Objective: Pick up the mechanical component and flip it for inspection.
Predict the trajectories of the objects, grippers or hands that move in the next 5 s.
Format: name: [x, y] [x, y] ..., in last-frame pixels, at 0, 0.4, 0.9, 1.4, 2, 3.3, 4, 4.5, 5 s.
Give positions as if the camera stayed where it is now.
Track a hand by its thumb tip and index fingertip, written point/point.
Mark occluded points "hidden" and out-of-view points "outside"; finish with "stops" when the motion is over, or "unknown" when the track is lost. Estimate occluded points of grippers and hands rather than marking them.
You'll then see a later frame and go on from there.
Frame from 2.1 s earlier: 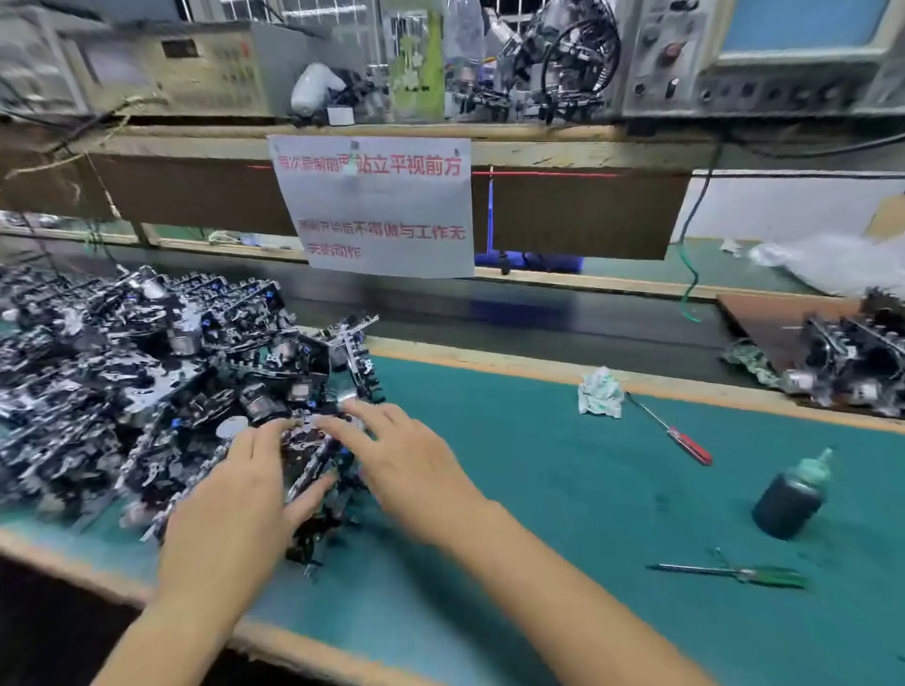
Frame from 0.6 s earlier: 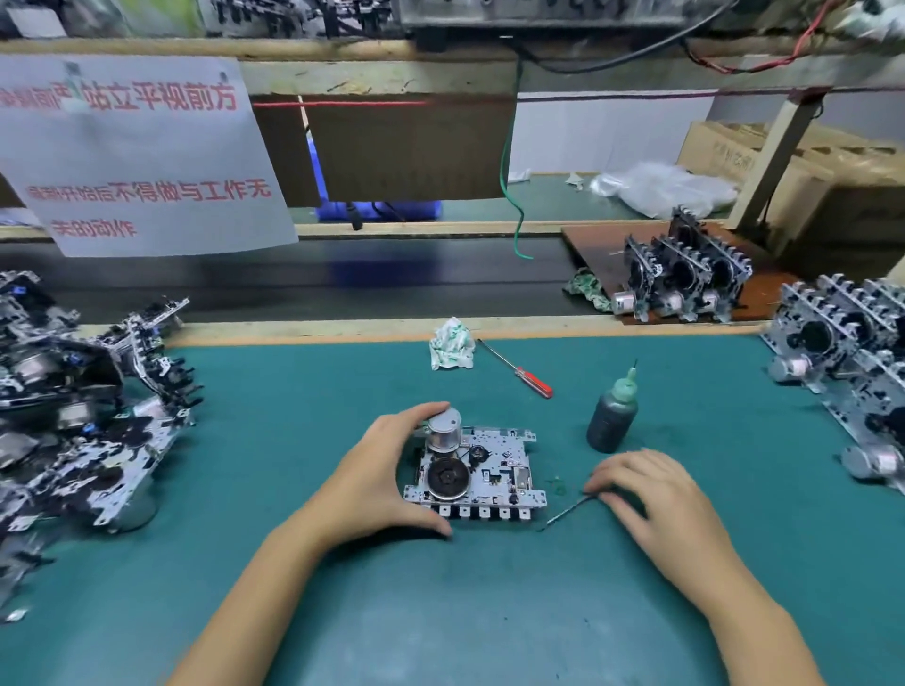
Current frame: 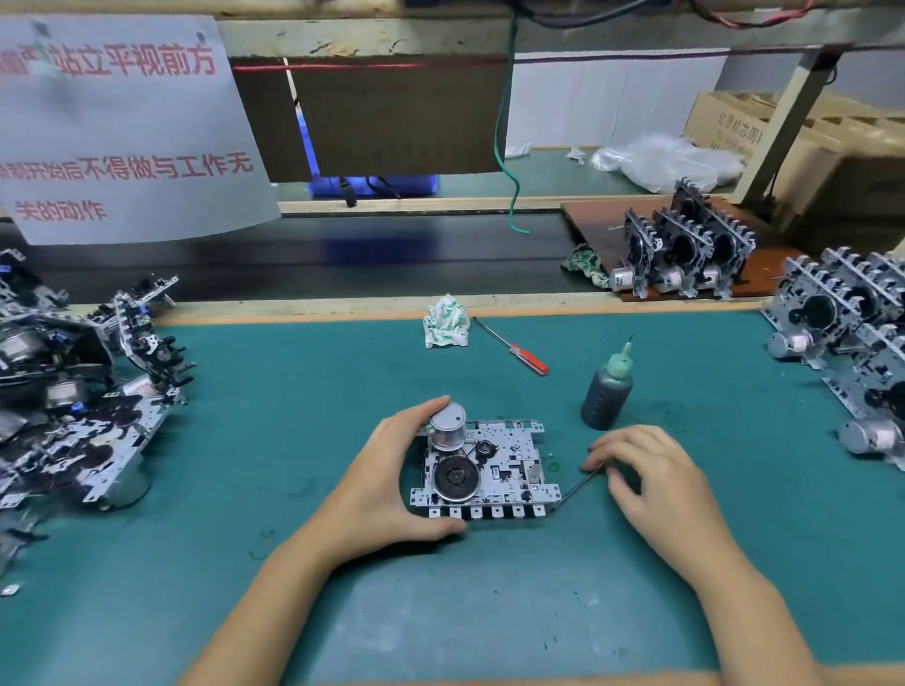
metal cassette deck mechanism: [485, 465] [485, 471] [477, 474] [464, 449] [465, 455] [465, 460] [469, 464] [470, 446] [461, 444]
green-handled screwdriver: [588, 478] [615, 447] [615, 447] [615, 447] [576, 511] [547, 486] [567, 498] [584, 488] [573, 457]
left hand: [470, 532]/[458, 403] [467, 551]/[454, 402] [468, 544]/[453, 400] [416, 397]/[525, 424] [417, 391]/[507, 424] [420, 396]/[503, 429] [426, 401]/[503, 431] [391, 382]/[493, 414] [378, 385]/[492, 414]
right hand: [612, 474]/[587, 475] [567, 455]/[559, 427] [491, 546]/[481, 412] [481, 480]/[443, 484] [559, 509]/[569, 510] [502, 461]/[539, 511] [501, 461]/[563, 501] [531, 426]/[560, 485] [535, 421]/[532, 473]

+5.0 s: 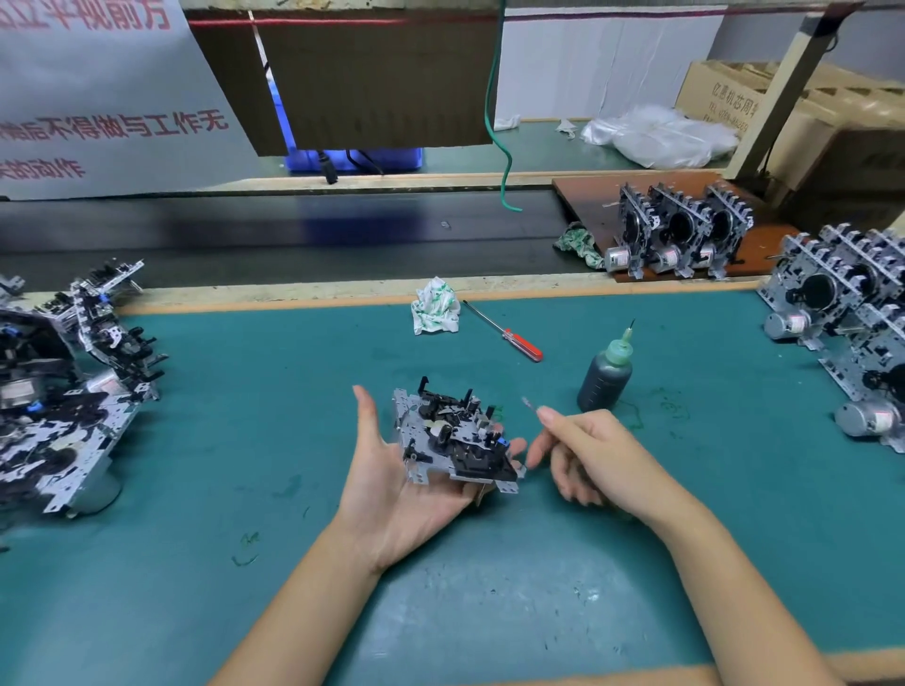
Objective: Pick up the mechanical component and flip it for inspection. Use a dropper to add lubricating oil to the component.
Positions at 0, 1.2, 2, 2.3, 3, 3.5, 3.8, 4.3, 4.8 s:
metal cassette deck mechanism: [455, 438] [454, 457] [456, 458] [455, 457] [457, 456] [469, 472] [491, 514] [495, 529] [495, 504]
green-handled screwdriver: [573, 450] [585, 482] stops
dark oil dropper bottle with green cap: [605, 378] [600, 388] [589, 392] [590, 391] [586, 389] [551, 390] stops
left hand: [366, 379]/[487, 405] [411, 396]/[496, 419] [419, 397]/[498, 418] [418, 397]/[495, 418] [390, 388]/[493, 422] [428, 392]/[519, 433] [487, 407]/[530, 461] [458, 555]/[379, 583] [493, 566]/[406, 583]
right hand: [533, 411]/[530, 466] [597, 353]/[592, 389] [572, 363]/[576, 397] [573, 364]/[574, 396] [559, 400]/[588, 362] [557, 392]/[577, 342] [544, 542]/[545, 471] [533, 577]/[570, 532] [528, 560]/[575, 528]

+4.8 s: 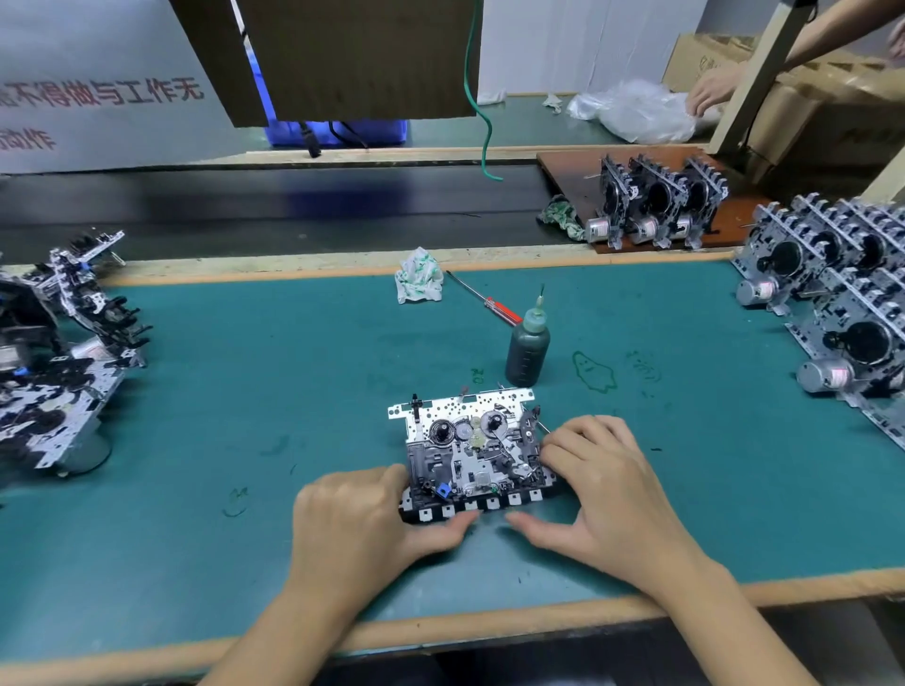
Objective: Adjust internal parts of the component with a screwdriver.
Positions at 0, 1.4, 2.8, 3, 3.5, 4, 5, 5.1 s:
metal cassette deck mechanism: [474, 455] [477, 447] [483, 454] [481, 448] [457, 417] [476, 414] stops
left hand: [471, 510]/[389, 527] [453, 491]/[386, 506] [487, 532]/[400, 514] [468, 503]/[399, 506] [399, 360]/[378, 450] [477, 377]/[499, 371] [474, 381]/[502, 367] [473, 380]/[507, 360]
right hand: [504, 504]/[549, 477] [506, 494]/[555, 472] [514, 500]/[562, 482] [515, 494]/[554, 488] [505, 377]/[535, 457] [482, 427]/[492, 385] [477, 425]/[486, 390] [477, 433]/[485, 389]

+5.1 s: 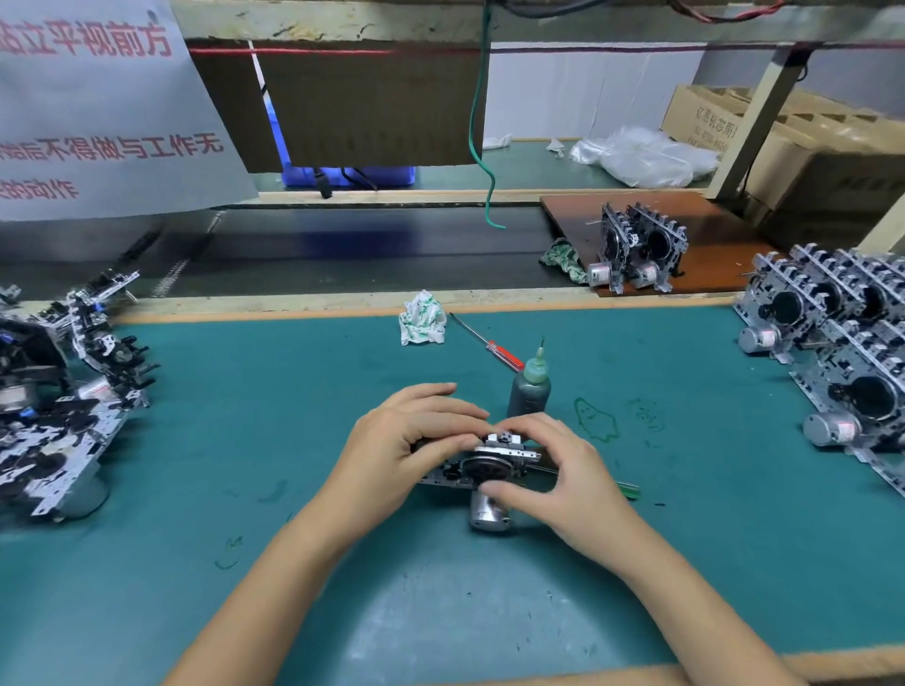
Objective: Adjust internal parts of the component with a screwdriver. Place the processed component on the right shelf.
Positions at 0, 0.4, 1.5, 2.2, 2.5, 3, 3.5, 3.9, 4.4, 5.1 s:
metal cassette deck mechanism: [477, 467] [477, 469] [476, 466] [466, 464] [536, 450] [748, 316] [751, 312] [757, 280] [743, 312] [743, 312]
metal cassette deck mechanism: [51, 455] [51, 455] [51, 455] [51, 455] [51, 455] [51, 455] [51, 455] [51, 455] [51, 455] [32, 454]
left hand: [472, 433]/[506, 415] [471, 432]/[498, 425] [484, 436]/[506, 414] [452, 435]/[454, 428] [538, 418]/[530, 418] [766, 246]/[758, 245] [731, 299]/[755, 259] [731, 286]/[735, 266] [312, 460]/[313, 453] [119, 470]/[7, 430]
right hand: [476, 486]/[484, 441] [510, 493]/[529, 483] [499, 479]/[525, 476] [476, 438]/[518, 441] [562, 436]/[611, 460] [758, 288]/[812, 317] [762, 274]/[778, 290] [726, 272]/[749, 285] [322, 461]/[329, 451] [95, 448]/[90, 457]

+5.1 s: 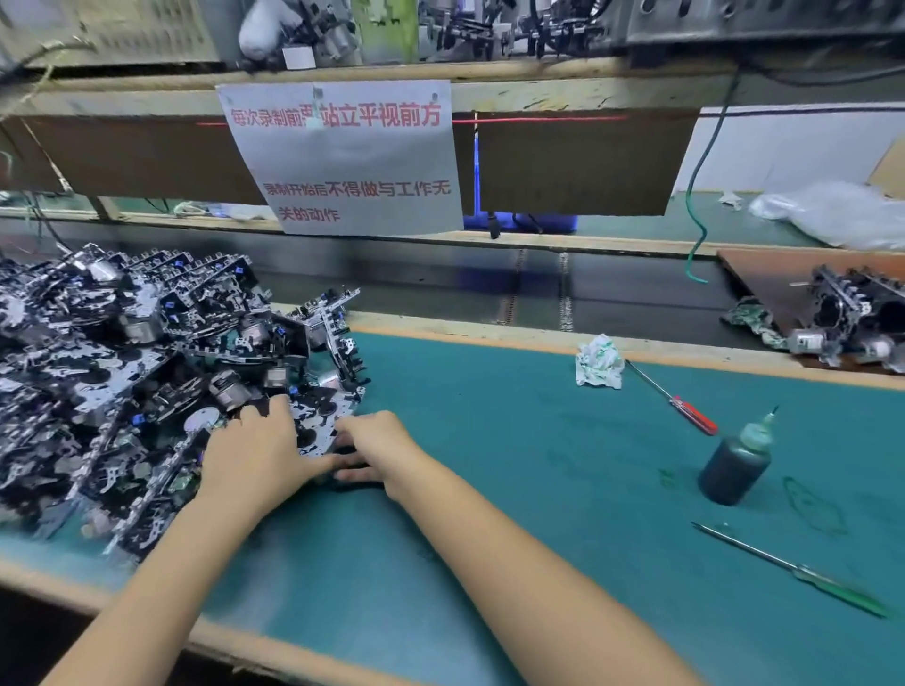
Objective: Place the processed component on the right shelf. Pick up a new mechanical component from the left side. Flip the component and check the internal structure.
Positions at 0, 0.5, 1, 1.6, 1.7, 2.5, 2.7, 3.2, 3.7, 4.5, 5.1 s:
metal cassette deck mechanism: [311, 424] [516, 478] [720, 559] [745, 574] [725, 578] [720, 557] [716, 557] [722, 561] [726, 566] [718, 494] [688, 502]
left hand: [347, 450]/[280, 401] [500, 545]/[492, 434] [668, 612]/[667, 503] [601, 492]/[621, 511] [597, 501]/[614, 525] [659, 648]/[634, 467] [652, 638]/[640, 466] [664, 656]/[637, 472] [656, 644]/[635, 463] [638, 442]/[701, 474] [599, 432]/[680, 475]
right hand: [336, 428]/[333, 435] [528, 450]/[530, 475] [742, 559]/[747, 574] [720, 498]/[742, 531] [704, 503]/[720, 534] [712, 515]/[713, 516] [710, 514]/[707, 512] [722, 505]/[713, 507] [682, 657]/[658, 471] [719, 519]/[711, 541] [709, 502]/[743, 543]

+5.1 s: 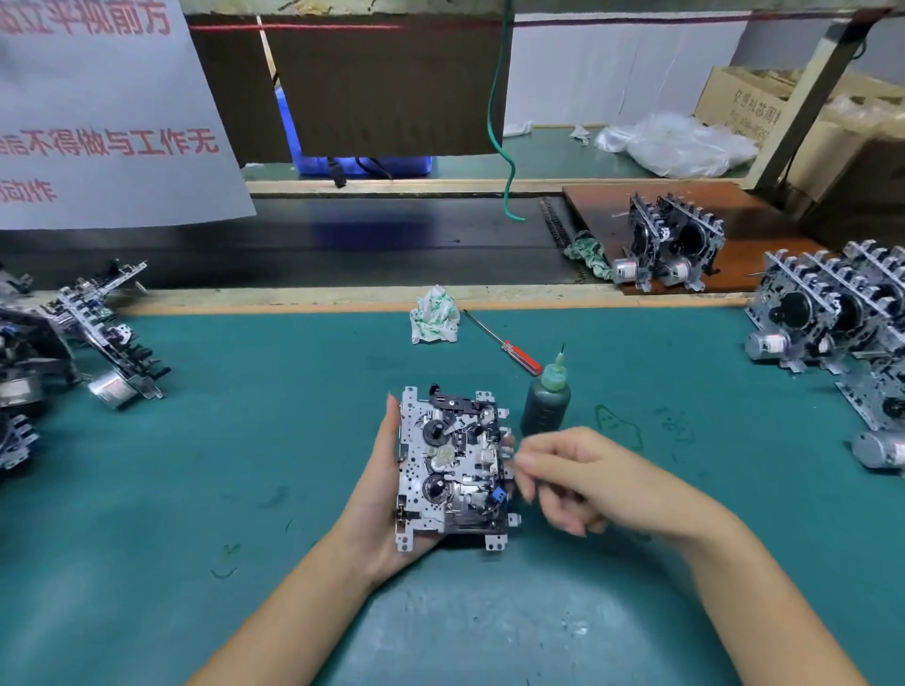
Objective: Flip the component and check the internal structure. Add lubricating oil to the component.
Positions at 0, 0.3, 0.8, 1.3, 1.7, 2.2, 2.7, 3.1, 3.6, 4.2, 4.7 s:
metal cassette deck mechanism: [454, 470] [459, 472] [458, 472] [459, 473] [461, 474] [462, 476] [464, 472] [461, 474] [473, 534] [508, 513] [508, 509]
green-handled screwdriver: [580, 502] [590, 526] [578, 538] [581, 537] [582, 535] [592, 532] [596, 481] [608, 489] [601, 483] stops
left hand: [404, 398]/[494, 426] [411, 400]/[500, 437] [420, 402]/[501, 440] [416, 402]/[497, 441] [426, 403]/[497, 443] [424, 405]/[498, 443] [384, 396]/[498, 443] [381, 398]/[501, 444] [440, 418]/[521, 495] [479, 576]/[413, 559] [500, 606]/[425, 585]
right hand: [507, 452]/[531, 490] [506, 471]/[529, 518] [500, 485]/[526, 533] [498, 472]/[534, 538] [496, 471]/[557, 535] [490, 476]/[569, 536] [564, 433]/[555, 470] [566, 452]/[562, 470] [527, 551]/[521, 462] [545, 567]/[586, 535] [545, 551]/[595, 544]

